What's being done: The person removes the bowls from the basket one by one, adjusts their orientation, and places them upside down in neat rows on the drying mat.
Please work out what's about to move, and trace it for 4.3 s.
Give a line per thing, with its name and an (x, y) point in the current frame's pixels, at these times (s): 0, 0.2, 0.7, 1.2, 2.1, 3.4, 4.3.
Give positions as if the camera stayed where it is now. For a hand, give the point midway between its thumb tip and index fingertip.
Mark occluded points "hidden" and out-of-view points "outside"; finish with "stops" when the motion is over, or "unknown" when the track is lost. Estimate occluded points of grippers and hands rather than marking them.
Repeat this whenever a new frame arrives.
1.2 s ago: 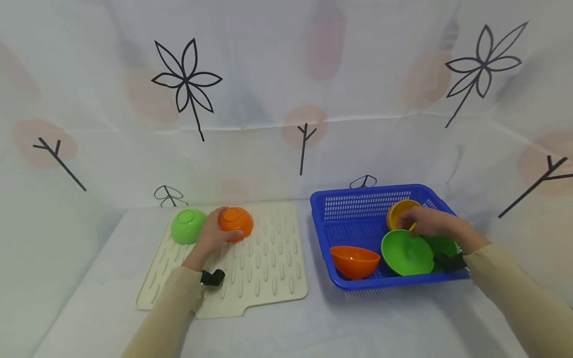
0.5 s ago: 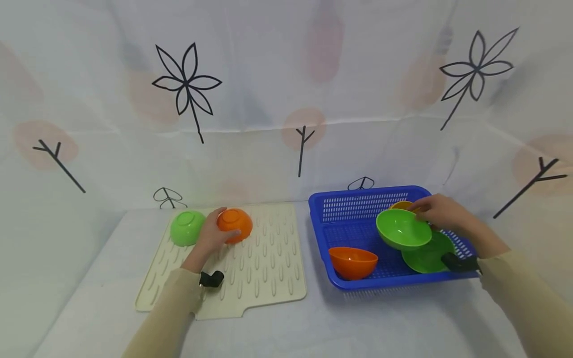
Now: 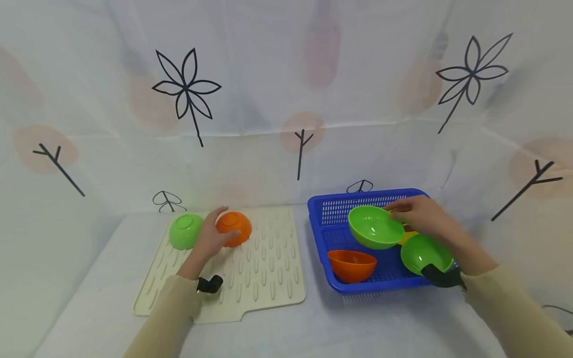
green plastic bowl: (376, 228) (359, 228) (317, 234) (294, 240) (284, 248) (268, 240) (267, 243)
left hand: (240, 220) (246, 218) (282, 233) (292, 240) (284, 242) (279, 245) (275, 242)
right hand: (395, 215) (380, 216) (339, 223) (318, 228) (309, 232) (292, 237) (292, 242)

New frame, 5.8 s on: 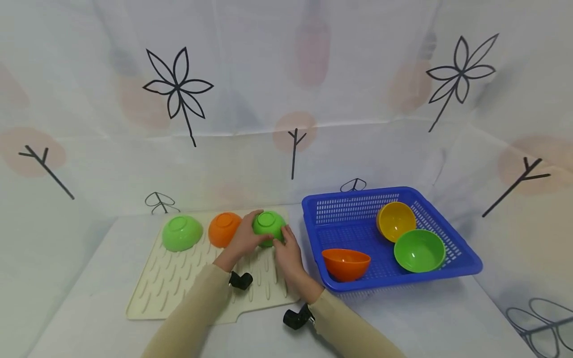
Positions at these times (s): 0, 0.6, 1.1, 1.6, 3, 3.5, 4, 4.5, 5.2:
orange plastic bowl: (346, 265) (346, 265) (346, 265) (346, 265) (350, 261) (354, 243) (350, 229) (332, 232) (295, 252)
left hand: (274, 223) (274, 222) (274, 223) (275, 223) (275, 223) (274, 221) (273, 219) (278, 228) (293, 253)
right hand: (287, 233) (283, 236) (282, 231) (341, 219) (366, 249) (371, 233) (372, 220) (355, 223) (319, 240)

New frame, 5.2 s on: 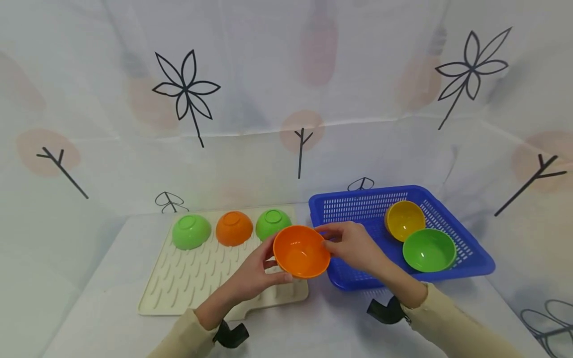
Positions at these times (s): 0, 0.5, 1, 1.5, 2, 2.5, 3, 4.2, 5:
orange plastic bowl: (302, 252) (297, 255) (293, 254) (288, 250) (290, 256) (290, 257) (283, 259) (214, 271) (189, 272)
left hand: (299, 252) (296, 256) (290, 261) (286, 256) (292, 262) (292, 261) (286, 257) (217, 268) (191, 267)
right hand: (326, 239) (323, 240) (320, 242) (321, 239) (312, 245) (309, 249) (303, 256) (236, 287) (211, 294)

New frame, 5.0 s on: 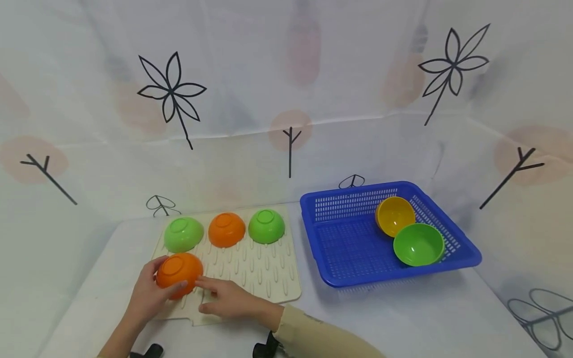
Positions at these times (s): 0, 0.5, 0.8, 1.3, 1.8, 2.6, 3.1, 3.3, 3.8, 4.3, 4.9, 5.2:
green plastic bowl: (418, 245) (418, 245) (418, 245) (418, 245) (418, 245) (407, 241) (382, 231) (369, 234) (340, 245) (308, 262) (279, 266) (278, 263)
left hand: (183, 270) (183, 271) (182, 272) (182, 272) (183, 272) (183, 273) (184, 273) (184, 273) (187, 267) (224, 257) (274, 265) (276, 262)
right hand: (203, 296) (240, 264) (298, 230) (395, 196) (417, 225) (423, 226) (399, 216) (387, 218) (363, 228) (330, 244) (304, 249) (304, 248)

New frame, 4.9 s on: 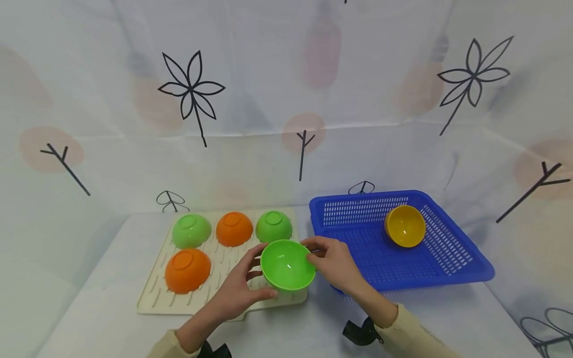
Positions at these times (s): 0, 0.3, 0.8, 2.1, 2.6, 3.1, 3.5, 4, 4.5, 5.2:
green plastic bowl: (288, 266) (288, 263) (286, 261) (277, 258) (275, 259) (273, 264) (274, 267) (281, 270) (263, 274) (238, 268)
left hand: (282, 266) (284, 263) (281, 262) (271, 264) (272, 265) (274, 265) (278, 268) (278, 267) (263, 267) (241, 260)
right hand: (312, 252) (312, 251) (311, 248) (312, 244) (302, 247) (300, 248) (299, 250) (289, 251) (280, 256) (253, 260)

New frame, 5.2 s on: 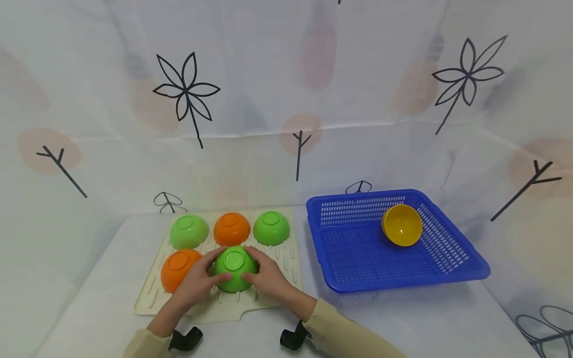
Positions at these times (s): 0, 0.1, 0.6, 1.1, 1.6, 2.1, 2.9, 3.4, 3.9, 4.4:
yellow plastic bowl: (402, 226) (402, 226) (402, 226) (402, 226) (402, 226) (402, 226) (398, 226) (395, 223) (390, 218) (378, 223)
right hand: (250, 261) (248, 261) (245, 262) (255, 244) (328, 202) (416, 191) (417, 212) (417, 215) (409, 210) (397, 212)

